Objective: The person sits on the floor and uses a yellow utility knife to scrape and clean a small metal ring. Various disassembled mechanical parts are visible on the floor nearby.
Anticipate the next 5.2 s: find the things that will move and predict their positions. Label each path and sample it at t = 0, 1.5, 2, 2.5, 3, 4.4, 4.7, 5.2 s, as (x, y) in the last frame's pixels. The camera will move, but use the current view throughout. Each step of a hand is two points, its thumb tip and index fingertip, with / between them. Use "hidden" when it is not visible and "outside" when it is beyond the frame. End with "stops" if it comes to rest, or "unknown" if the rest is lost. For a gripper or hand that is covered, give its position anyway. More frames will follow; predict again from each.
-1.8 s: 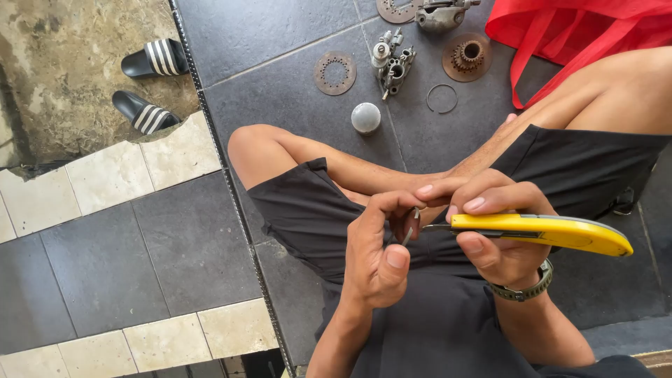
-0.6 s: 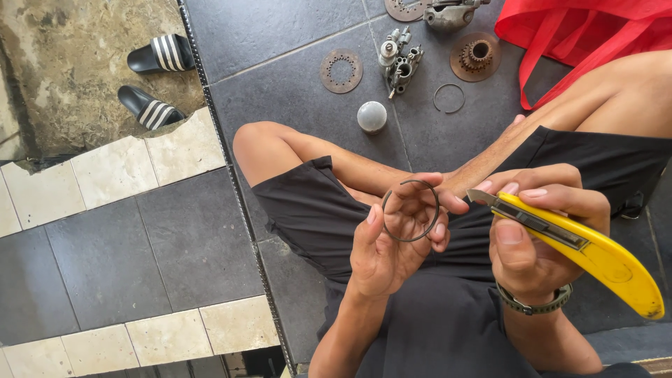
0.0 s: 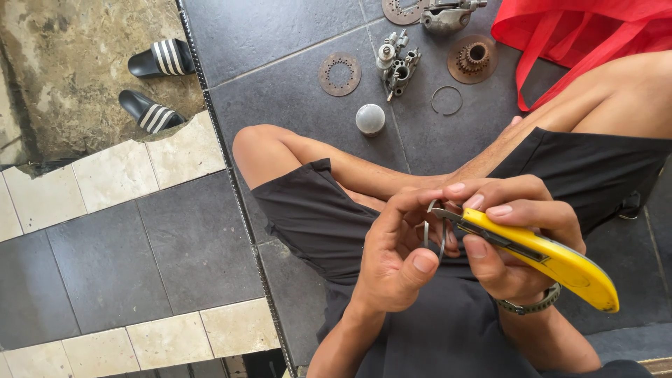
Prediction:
yellow utility knife: (536, 252) (527, 257) (530, 260) (526, 252) (527, 250) (527, 250) (544, 260) (579, 236)
thin metal split ring: (435, 231) (440, 238) (441, 246) (442, 246) (439, 247) (439, 244) (444, 245) (432, 244)
left hand: (430, 256)/(441, 195) (447, 275)/(441, 211) (449, 286)/(436, 216) (455, 282)/(434, 211) (453, 284)/(435, 214) (458, 278)/(435, 211) (463, 278)/(443, 207) (459, 271)/(438, 208)
right hand: (473, 241)/(501, 219) (475, 259)/(499, 237) (477, 264)/(501, 241) (468, 258)/(489, 238) (473, 261)/(491, 238) (476, 261)/(490, 239) (487, 267)/(504, 252) (524, 252)/(529, 222)

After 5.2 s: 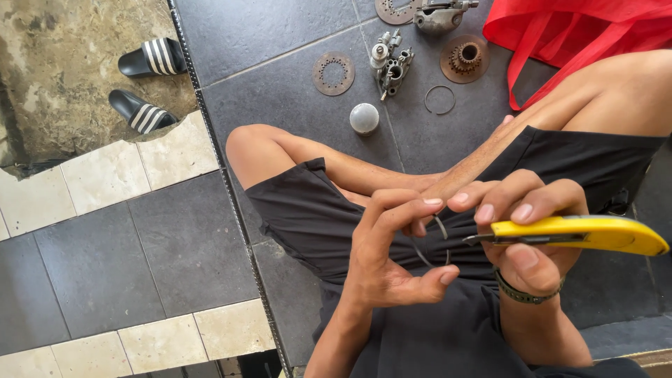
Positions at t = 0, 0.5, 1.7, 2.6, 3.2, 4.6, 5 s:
yellow utility knife: (572, 231) (564, 228) (549, 208) (554, 224) (551, 222) (490, 280) (476, 293)
thin metal split ring: (428, 240) (409, 237) (423, 238) (417, 241) (413, 239) (406, 229) (405, 235)
left hand: (455, 267)/(433, 205) (439, 258)/(421, 196) (463, 263)/(421, 202) (454, 258)/(417, 207) (444, 255)/(420, 205) (392, 251)/(426, 211) (390, 254)/(425, 218)
right hand: (518, 247)/(523, 218) (503, 241)/(498, 212) (499, 232)/(479, 211) (492, 250)/(476, 220) (490, 241)/(476, 219) (429, 262)/(454, 252) (421, 268)/(447, 264)

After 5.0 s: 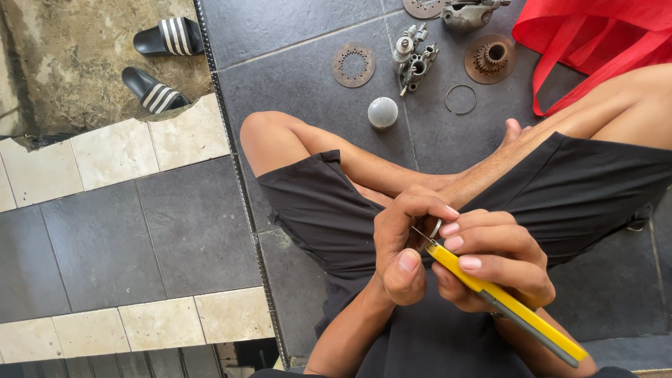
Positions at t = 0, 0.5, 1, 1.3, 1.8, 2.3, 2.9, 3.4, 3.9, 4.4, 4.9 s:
yellow utility knife: (500, 298) (495, 302) (496, 300) (498, 302) (502, 304) (503, 304) (510, 303) (510, 306) (516, 305) (513, 301) (504, 307)
right hand: (441, 268)/(470, 266) (438, 270)/(470, 266) (439, 266)/(465, 255) (442, 269)/(469, 259) (443, 270)/(468, 261) (443, 271)/(471, 261) (444, 265)/(469, 254) (439, 269)/(465, 256) (446, 270)/(468, 257) (444, 266)/(466, 250) (436, 269)/(456, 258)

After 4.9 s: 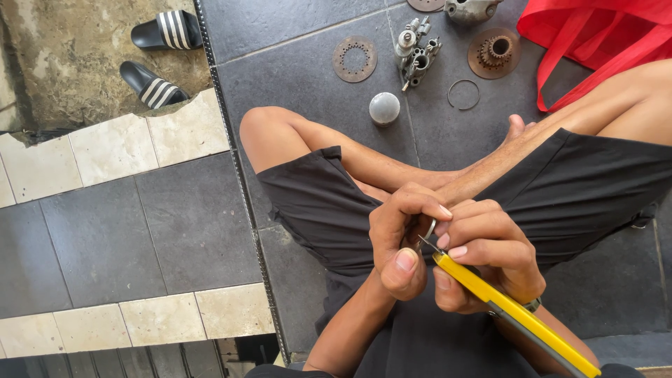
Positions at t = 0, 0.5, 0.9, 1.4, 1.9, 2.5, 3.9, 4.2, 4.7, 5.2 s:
yellow utility knife: (509, 308) (506, 304) (506, 304) (508, 304) (511, 305) (514, 303) (510, 304) (513, 306) (505, 308) (484, 322)
thin metal split ring: (423, 234) (419, 233) (417, 232) (417, 231) (419, 232) (419, 232) (421, 234) (423, 236) (420, 235) (420, 248)
right hand: (439, 268)/(460, 257) (436, 265)/(455, 250) (434, 264)/(453, 250) (436, 264)/(453, 248) (437, 263)/(455, 248) (437, 262)/(454, 247) (437, 265)/(455, 251) (439, 266)/(457, 253) (434, 266)/(452, 251) (424, 281)/(443, 273)

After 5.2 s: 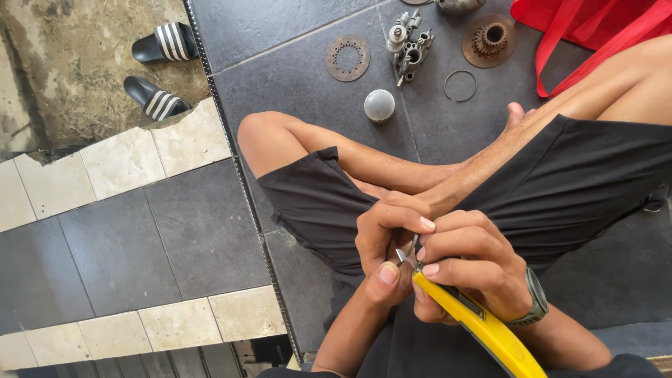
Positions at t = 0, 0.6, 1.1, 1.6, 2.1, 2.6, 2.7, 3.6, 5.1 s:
yellow utility knife: (475, 319) (507, 297) (505, 293) (505, 273) (502, 260) (506, 249) (505, 246) (504, 245) (509, 244)
thin metal split ring: (407, 248) (413, 234) (409, 230) (417, 224) (418, 224) (419, 222) (418, 222) (421, 224) (426, 223)
left hand: (394, 265)/(426, 229) (404, 253)/(426, 212) (405, 248)/(422, 208) (409, 245)/(423, 203) (414, 244)/(422, 200) (415, 242)/(421, 198) (414, 240)/(422, 197) (417, 246)/(421, 201) (423, 244)/(425, 199)
right hand: (415, 281)/(432, 272) (428, 262)/(448, 246) (426, 258)/(443, 241) (431, 249)/(444, 232) (435, 246)/(444, 229) (441, 245)/(449, 224) (441, 243)/(450, 222) (444, 247)/(450, 226) (447, 245)/(454, 224)

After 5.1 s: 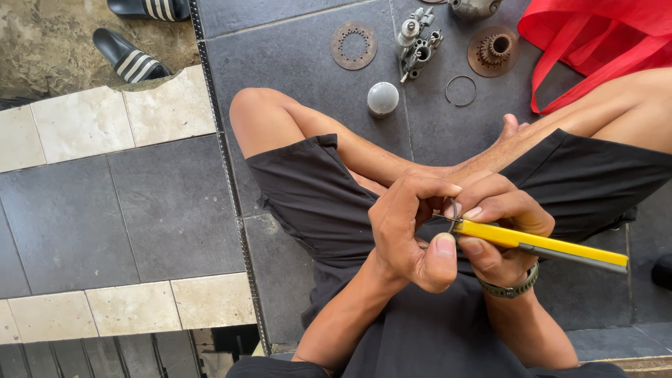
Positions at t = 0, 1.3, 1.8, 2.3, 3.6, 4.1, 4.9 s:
yellow utility knife: (533, 244) (543, 255) (549, 279) (552, 285) (554, 285) (558, 283) (535, 281)
thin metal split ring: (452, 216) (449, 222) (448, 230) (446, 233) (432, 223) (433, 224) (428, 218)
left hand: (448, 237)/(452, 192) (446, 242)/(451, 198) (444, 251)/(455, 206) (441, 251)/(456, 210) (428, 245)/(444, 200) (427, 246)/(443, 201) (423, 238)/(439, 198)
right hand: (468, 241)/(476, 221) (476, 251)/(485, 231) (468, 260)/(484, 245) (466, 261)/(483, 247) (475, 255)/(490, 243) (480, 257)/(495, 240) (459, 253)/(471, 237)

